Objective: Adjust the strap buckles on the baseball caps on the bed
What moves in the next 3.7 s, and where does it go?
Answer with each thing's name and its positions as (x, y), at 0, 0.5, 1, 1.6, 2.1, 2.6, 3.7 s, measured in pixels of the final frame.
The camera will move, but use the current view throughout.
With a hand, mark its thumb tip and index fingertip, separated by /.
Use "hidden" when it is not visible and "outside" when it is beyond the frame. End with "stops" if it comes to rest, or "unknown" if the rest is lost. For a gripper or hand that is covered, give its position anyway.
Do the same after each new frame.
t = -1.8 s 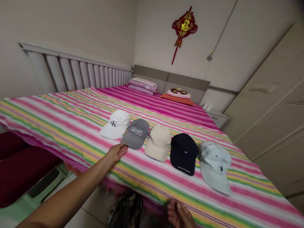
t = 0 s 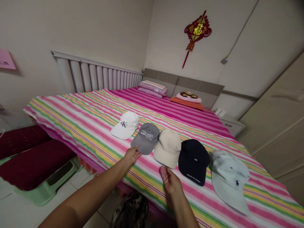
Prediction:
left hand: (138, 146)/(138, 146) (122, 139)/(123, 140) (120, 135)/(121, 136) (119, 141)/(120, 141) (138, 155)/(138, 155) (157, 159)/(157, 157) (161, 158)/(162, 159)
right hand: (165, 167)/(168, 167) (165, 169)/(166, 169) (165, 169)/(166, 169) (165, 169)/(166, 169) (186, 178)/(185, 179) (201, 173)/(198, 172) (203, 179)/(201, 177)

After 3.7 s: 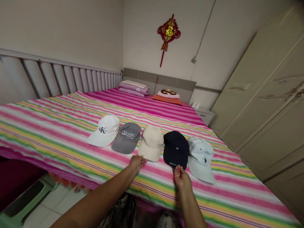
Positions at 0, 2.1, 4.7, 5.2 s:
left hand: (143, 154)/(144, 155) (102, 143)/(104, 144) (122, 181)/(117, 162) (130, 215)/(127, 219)
right hand: (181, 164)/(179, 163) (176, 176)/(178, 175) unknown

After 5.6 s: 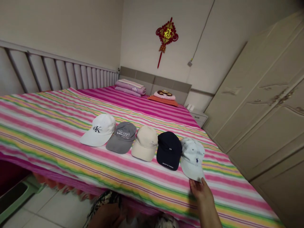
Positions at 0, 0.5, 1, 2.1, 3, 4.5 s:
pale blue cap: (193, 158) (203, 166) (160, 211) outside outside outside
left hand: (121, 214)/(119, 220) (132, 200)/(127, 211) (149, 176)/(155, 166) outside outside/(151, 227) (127, 197)/(133, 185)
right hand: (199, 177)/(197, 175) (209, 190)/(207, 182) outside/(171, 221) outside (156, 217)/outside (166, 190)/(162, 205)

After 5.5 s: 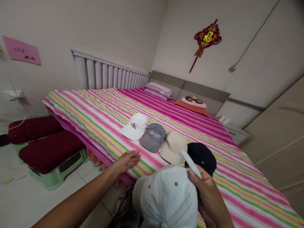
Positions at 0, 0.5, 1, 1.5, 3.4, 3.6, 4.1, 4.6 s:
white CK cap: (135, 127) (135, 127) (135, 127) (135, 127) (183, 157) (169, 148) (138, 125) (144, 126)
gray cap with white script: (153, 137) (153, 137) (153, 137) (153, 137) (153, 137) (153, 137) (153, 137) (164, 133)
pale blue cap: (166, 198) (173, 185) (156, 181) (105, 157) (130, 129) stops
left hand: (139, 152)/(139, 153) (150, 164)/(156, 170) (128, 188)/(138, 177) (89, 171)/(90, 164) unknown
right hand: (188, 171)/(185, 165) (191, 159)/(186, 154) unknown

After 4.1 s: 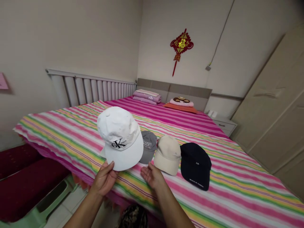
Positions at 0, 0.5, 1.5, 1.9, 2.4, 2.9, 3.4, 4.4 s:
white CK cap: (120, 139) (128, 139) (139, 139) stops
gray cap with white script: (149, 146) (153, 141) (164, 137) (153, 146) (152, 148) (152, 148) (152, 148) (157, 153)
beige cap: (168, 155) (168, 155) (168, 155) (168, 155) (168, 155) (168, 155) (173, 152) (192, 165)
dark navy cap: (196, 165) (196, 165) (196, 165) (196, 165) (209, 174) (223, 185) stops
left hand: (115, 161)/(111, 149) (122, 155)/(121, 145) (148, 158)/(150, 159) (148, 156)/(148, 151) (146, 158)/(145, 151) (146, 159)/(144, 152) (145, 160)/(144, 152) (153, 162)/(152, 155)
right hand: (149, 160)/(147, 165) (156, 146)/(156, 146) (170, 145)/(173, 143) (166, 166)/(169, 169) unknown

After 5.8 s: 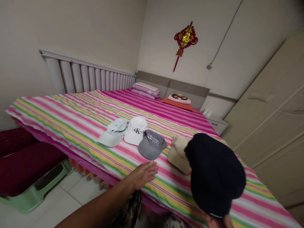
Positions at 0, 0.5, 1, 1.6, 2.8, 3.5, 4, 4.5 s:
dark navy cap: hidden (154, 214) outside outside (129, 216) (114, 191) (87, 174) (109, 113)
left hand: (152, 161)/(155, 163) (150, 187)/(158, 175) (151, 190)/(162, 185) (150, 189)/(162, 194) (135, 162)/(135, 163) (96, 188)/(104, 183) (78, 184)/(75, 183) (97, 116)/(103, 114)

